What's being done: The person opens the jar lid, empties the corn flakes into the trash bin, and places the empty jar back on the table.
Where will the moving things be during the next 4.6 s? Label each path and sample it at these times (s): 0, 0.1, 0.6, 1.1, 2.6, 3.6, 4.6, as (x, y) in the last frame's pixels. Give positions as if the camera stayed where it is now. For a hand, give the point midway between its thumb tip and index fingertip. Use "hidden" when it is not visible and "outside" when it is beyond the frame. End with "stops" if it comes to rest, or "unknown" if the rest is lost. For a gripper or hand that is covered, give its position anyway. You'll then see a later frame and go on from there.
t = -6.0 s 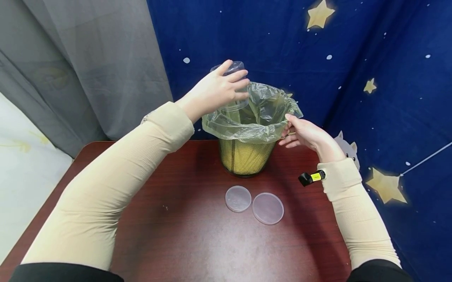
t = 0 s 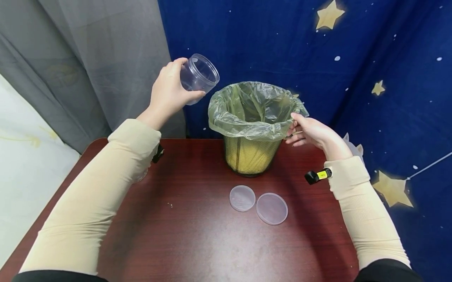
clear plastic jar: (198, 76) (196, 77) (183, 85) (174, 96) (170, 137) (167, 152) (166, 157)
left hand: (192, 74) (189, 75) (177, 80) (167, 92) (162, 136) (159, 152) (157, 156)

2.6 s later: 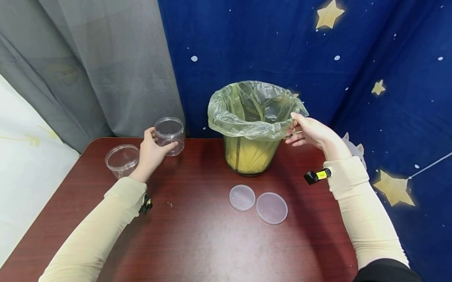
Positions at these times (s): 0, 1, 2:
clear plastic jar: (169, 136) (167, 152) (166, 157)
left hand: (162, 136) (159, 151) (157, 156)

